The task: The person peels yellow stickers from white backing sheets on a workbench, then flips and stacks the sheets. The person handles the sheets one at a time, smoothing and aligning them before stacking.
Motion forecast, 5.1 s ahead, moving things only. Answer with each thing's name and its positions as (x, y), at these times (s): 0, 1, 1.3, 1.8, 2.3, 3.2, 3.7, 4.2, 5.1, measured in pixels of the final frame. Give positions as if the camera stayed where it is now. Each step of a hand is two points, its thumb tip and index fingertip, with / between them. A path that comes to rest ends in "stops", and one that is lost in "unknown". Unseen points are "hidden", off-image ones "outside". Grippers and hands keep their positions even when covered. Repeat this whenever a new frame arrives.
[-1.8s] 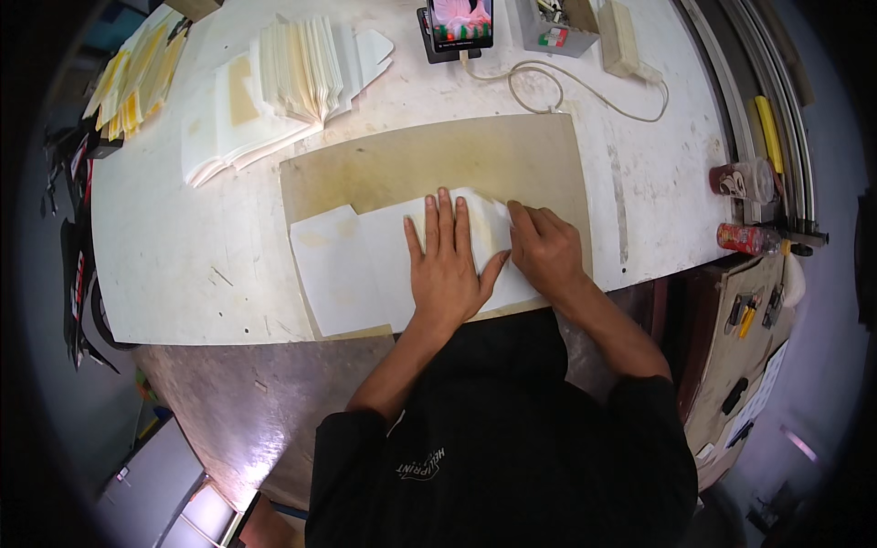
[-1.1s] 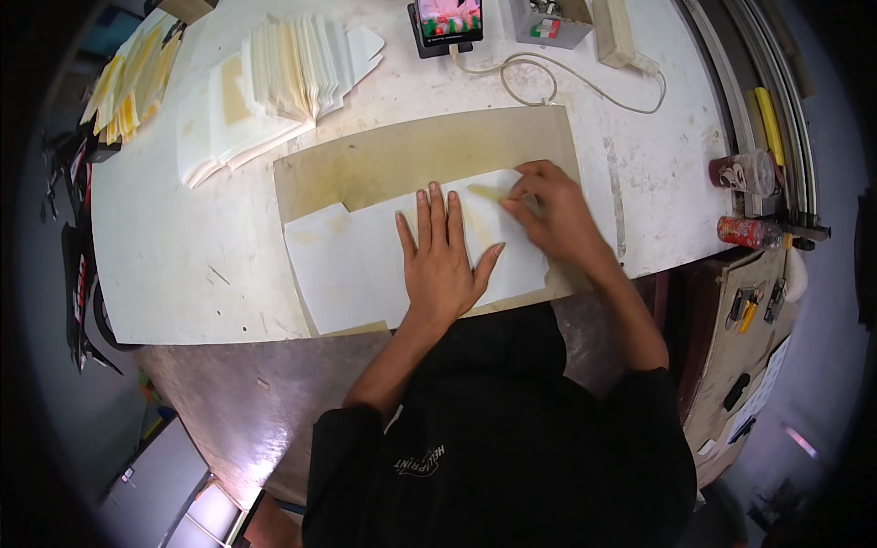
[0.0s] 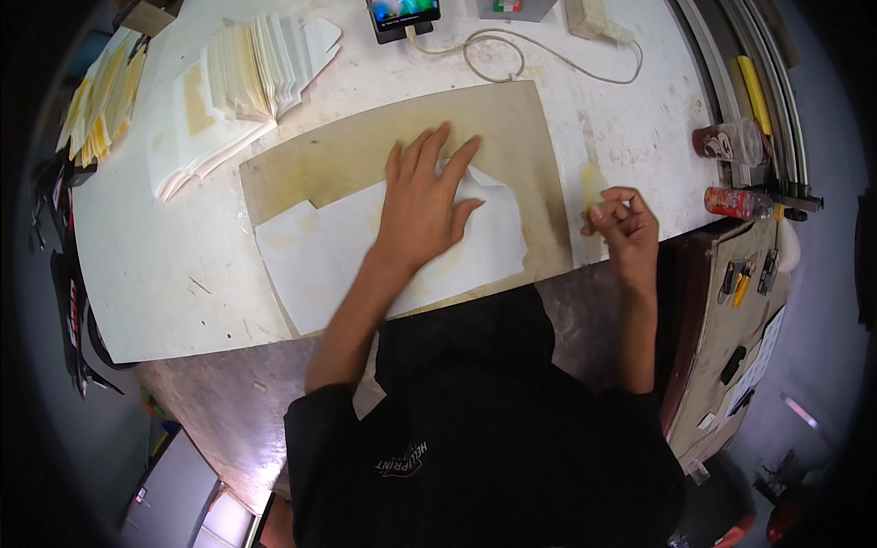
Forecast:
white paper sheet with yellow print: (391, 247) (420, 254) (419, 250) (420, 254) (428, 251) (419, 249) (424, 253) (428, 252) (412, 260)
translucent yellow plastic scraper: (591, 195) (485, 162) (481, 163) (573, 145) (537, 178) (481, 167) (572, 132) (545, 171) (483, 176)
left hand: (469, 193)/(476, 145) (456, 211)/(446, 182) (470, 216)/(445, 161) (473, 215)/(445, 161) (430, 154)/(429, 132) (468, 244)/(445, 195) (470, 245)/(446, 195) (424, 157)/(417, 143) (455, 232)/(433, 191)
right hand: (593, 208)/(600, 197) (487, 182)/(505, 178) (486, 175)/(498, 150) (572, 161)/(578, 149) (543, 195)/(547, 198) (490, 182)/(497, 158) (580, 143)/(585, 134) (550, 189)/(560, 194) (493, 187)/(493, 164)

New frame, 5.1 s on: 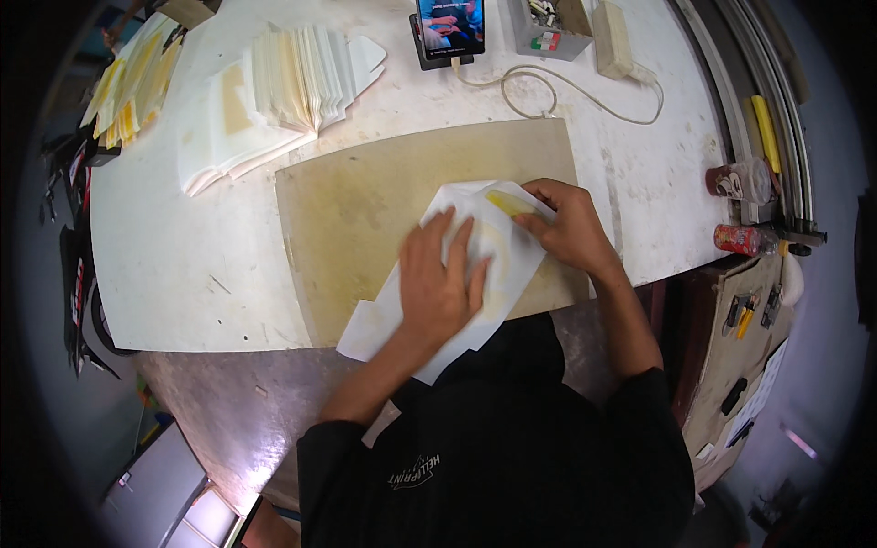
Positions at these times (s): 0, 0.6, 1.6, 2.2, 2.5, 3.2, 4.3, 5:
white paper sheet with yellow print: (441, 281) (440, 278) (432, 270) (431, 268) (438, 270) (441, 277) (390, 257) (386, 272)
translucent yellow plastic scraper: (513, 205) (506, 205) (502, 202) (519, 186) (590, 182) (600, 232) (515, 263) (463, 229)
left hand: (484, 257)/(467, 217) (494, 284)/(469, 233) unknown
right hand: (522, 217)/(523, 195) (517, 216)/(524, 211) (515, 214)/(519, 204) (533, 199)/(534, 192) (598, 193)/(601, 192) (600, 241)/(602, 244) (516, 271)/(522, 272) (464, 239)/(485, 226)

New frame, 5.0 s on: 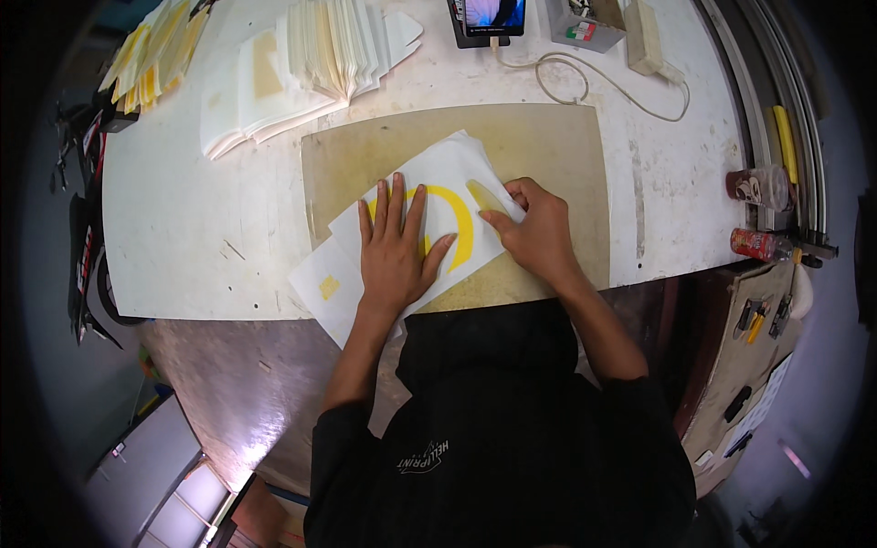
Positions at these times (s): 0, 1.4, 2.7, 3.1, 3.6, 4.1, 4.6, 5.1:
translucent yellow plastic scraper: (489, 201) (488, 174) (459, 182) (457, 174) (474, 157) (519, 146) (471, 171) (524, 238)
right hand: (489, 211)/(511, 200) (491, 185)/(507, 182) (468, 186)/(472, 170) (468, 179)/(475, 172) (486, 157)/(491, 148) (524, 152)/(529, 148) (490, 174)/(494, 166) (541, 241)/(548, 232)

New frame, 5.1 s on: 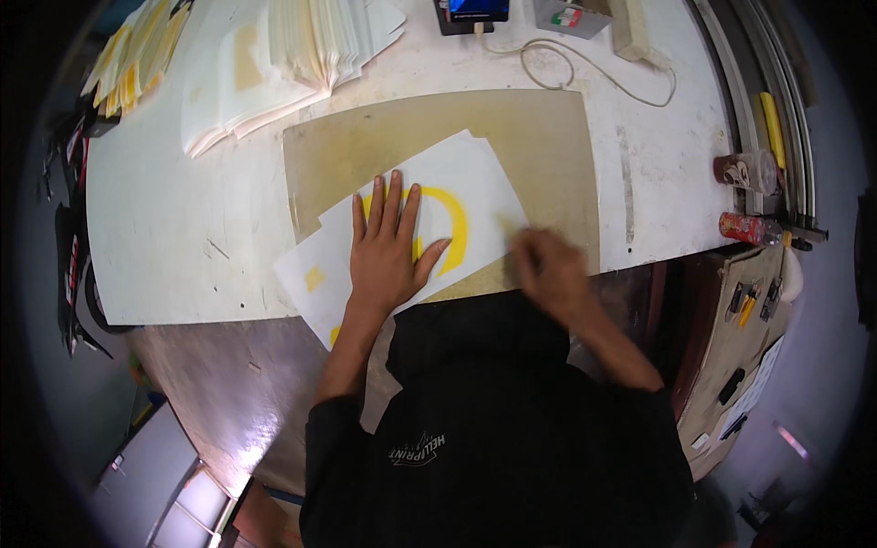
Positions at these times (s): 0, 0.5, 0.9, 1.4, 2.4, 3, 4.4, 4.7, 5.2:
white paper sheet with yellow print: (401, 236) (403, 232) (410, 253) (478, 335) (457, 366) (476, 321) (449, 209) (443, 204) (426, 206)
translucent yellow plastic scraper: (513, 230) (579, 197) (577, 193) (575, 184) (591, 196) stops
left hand: (442, 240)/(414, 187) (440, 236)/(412, 185) (446, 297)/(443, 256) (415, 366)/(412, 348) (389, 368)/(383, 360) (392, 337)/(392, 308) (423, 236)/(395, 202) (458, 232)/(452, 199) (480, 216)/(483, 181)
right hand: (530, 233)/(537, 223) (583, 206)/(591, 197) (582, 202)/(590, 192) (580, 191)/(587, 181) (503, 308)/(497, 308) (551, 231)/(548, 224) (566, 222)/(577, 229) (555, 232)/(564, 219) (504, 246)/(509, 222)

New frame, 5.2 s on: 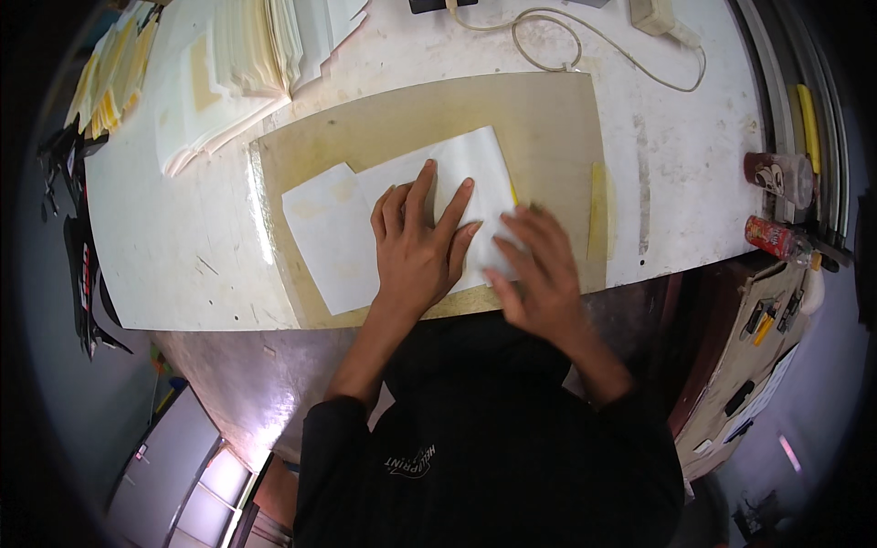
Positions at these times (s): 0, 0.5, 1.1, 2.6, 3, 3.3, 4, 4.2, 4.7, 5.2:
translucent yellow plastic scraper: (599, 211) (599, 211) (599, 211) (599, 211) (599, 211) (599, 211) (599, 211) (592, 218) (573, 237) (552, 257)
left hand: (469, 225)/(471, 186) (468, 227)/(469, 190) (468, 229)/(470, 192) (473, 232)/(473, 192) (486, 232)/(481, 189) (486, 235)/(481, 191) (486, 235)/(481, 190) (493, 242)/(478, 180) (509, 267)/(470, 162) (510, 270)/(466, 163)
right hand: (493, 264)/(498, 239) (499, 190)/(497, 163) (505, 199)/(493, 170) (505, 190)/(506, 164) (510, 192)/(513, 167) (512, 193)/(513, 169) (511, 194)/(514, 169) (514, 197)/(515, 167) (550, 233)/(554, 160) (568, 264)/(573, 247)

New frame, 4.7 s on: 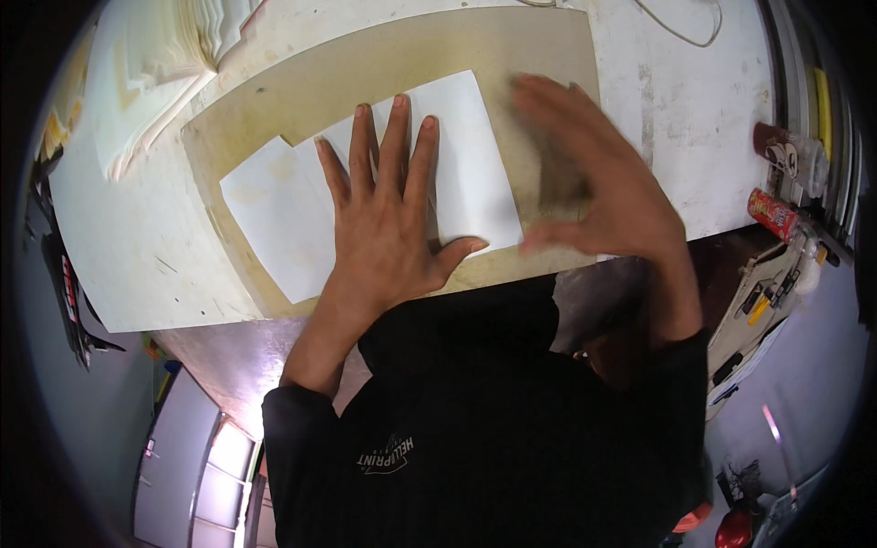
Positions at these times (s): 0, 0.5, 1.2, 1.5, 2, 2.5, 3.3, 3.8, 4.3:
white paper sheet with yellow print: (373, 188) (374, 189) (373, 191) (373, 192) (367, 190) (361, 201) (348, 182) (368, 205) (419, 198)
translucent yellow plastic scraper: (560, 200) (537, 237) (521, 205) (588, 230) (605, 243) stops
left hand: (486, 240)/(433, 118) (486, 243)/(429, 119) (483, 238)/(424, 115) (483, 238)/(425, 116) (317, 236)/(276, 212) (292, 265)/(251, 246) (335, 218)/(250, 206) (338, 140)/(346, 82) (382, 135)/(390, 103)
right hand: (534, 202)/(541, 114) (555, 236)/(562, 219) (537, 196)/(524, 179) (584, 230)/(591, 204) (505, 237)/(508, 216) (477, 255)/(498, 213) (436, 247)/(447, 196) (513, 179)/(532, 133) (545, 188)/(583, 140)

